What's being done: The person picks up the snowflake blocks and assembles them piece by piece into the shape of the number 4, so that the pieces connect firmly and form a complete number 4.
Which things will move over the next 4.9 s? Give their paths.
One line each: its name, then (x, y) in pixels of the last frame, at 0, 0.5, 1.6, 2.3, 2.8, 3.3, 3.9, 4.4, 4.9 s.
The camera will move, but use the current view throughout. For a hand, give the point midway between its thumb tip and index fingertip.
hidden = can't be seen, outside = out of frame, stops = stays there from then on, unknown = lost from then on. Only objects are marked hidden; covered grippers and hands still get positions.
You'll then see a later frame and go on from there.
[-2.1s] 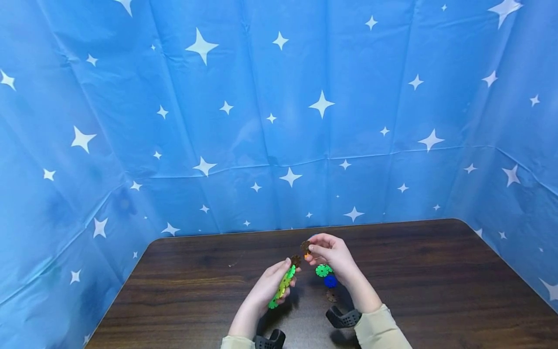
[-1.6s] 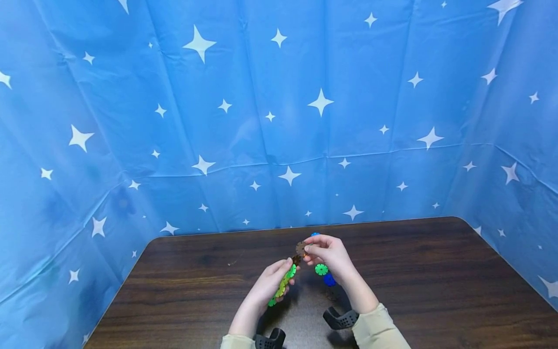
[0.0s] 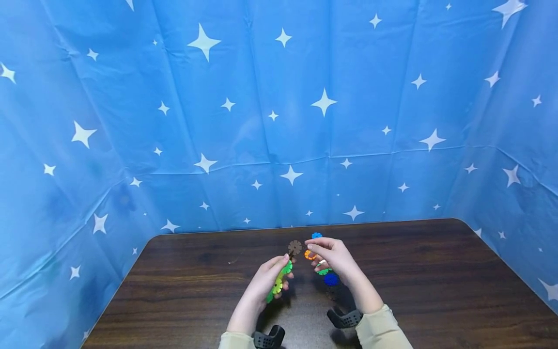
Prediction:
green, yellow and brown snowflake block assembly: (286, 269) (284, 267) (285, 267) (288, 269) (289, 271) (288, 271) (287, 271) (290, 274) (290, 256)
brown snowflake block: (295, 247) (292, 246) (292, 246) (296, 249) (299, 251) (298, 250) (297, 251) (304, 258) (304, 248)
brown snowflake block: (333, 294) (333, 294) (333, 295) (320, 254) (308, 239) (303, 241) (302, 243) (310, 253) (315, 249)
left hand: (285, 252) (283, 251) (283, 250) (285, 254) (287, 253) (286, 254) (287, 254) (283, 253) (267, 242)
right hand: (299, 240) (315, 262) (322, 285) (311, 246) (299, 228) (296, 231) (296, 235) (303, 244) (310, 239)

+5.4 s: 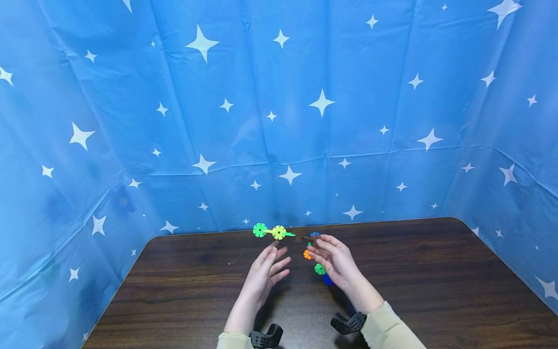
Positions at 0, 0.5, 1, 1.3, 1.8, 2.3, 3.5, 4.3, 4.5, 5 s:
green, yellow and brown snowflake block assembly: (289, 235) (277, 244) (271, 246) (270, 247) (275, 249) stops
brown snowflake block: (304, 238) (293, 254) (284, 264) (280, 267) (279, 272) stops
brown snowflake block: (311, 240) (301, 259) (290, 271) (285, 276) (281, 281) (279, 281) stops
brown snowflake block: (341, 258) (341, 258) (341, 258) (341, 258) (341, 258) (341, 258) (341, 259) (310, 261) (298, 266) (288, 272)
right hand: (309, 235) (296, 248) (282, 264) (280, 268) (277, 275) (283, 271) (330, 252) (303, 250) (292, 254) (283, 262)

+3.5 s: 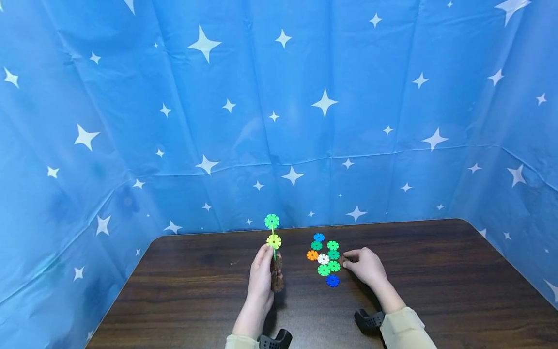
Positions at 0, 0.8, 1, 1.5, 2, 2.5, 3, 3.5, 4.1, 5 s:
brown snowflake block: (344, 261) (312, 262) (300, 267) (290, 273) (288, 275) (285, 276) (283, 276) stops
right hand: (333, 253) (306, 250) (294, 255) (286, 263) (284, 265) (281, 264) (278, 260) (277, 262) (286, 253) (320, 273)

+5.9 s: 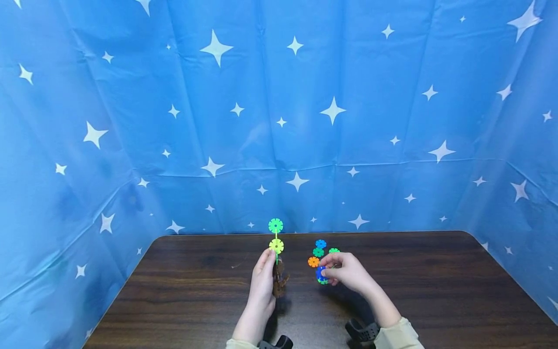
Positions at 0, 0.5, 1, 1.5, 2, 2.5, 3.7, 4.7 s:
dark blue snowflake block: (322, 274) (300, 265) (296, 271) (292, 272) stops
right hand: (311, 262) (294, 254) (289, 259) (286, 261) (286, 261) (303, 250) (323, 265) (321, 260)

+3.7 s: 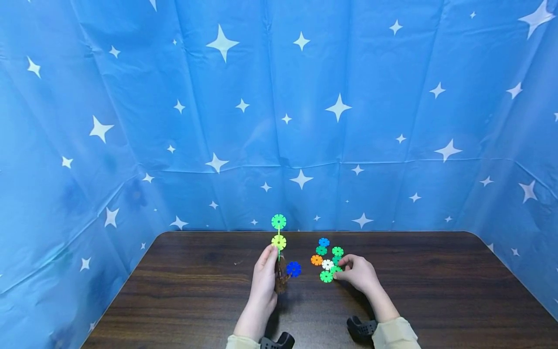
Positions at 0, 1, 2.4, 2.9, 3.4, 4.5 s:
light green snowflake block: (336, 271) (333, 267) (303, 263) stops
right hand: (326, 263) (324, 258) (297, 253) (290, 247) stops

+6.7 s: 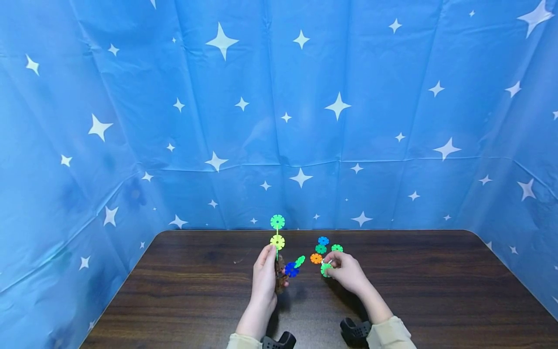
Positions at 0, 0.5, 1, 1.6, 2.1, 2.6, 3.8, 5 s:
light green snowflake block: (326, 269) (316, 255) (312, 251) (309, 253) (306, 255) (306, 255) (308, 257) (310, 258)
right hand: (316, 260) (308, 246) (306, 243) (303, 245) (301, 248) (304, 243) (329, 239) (328, 236)

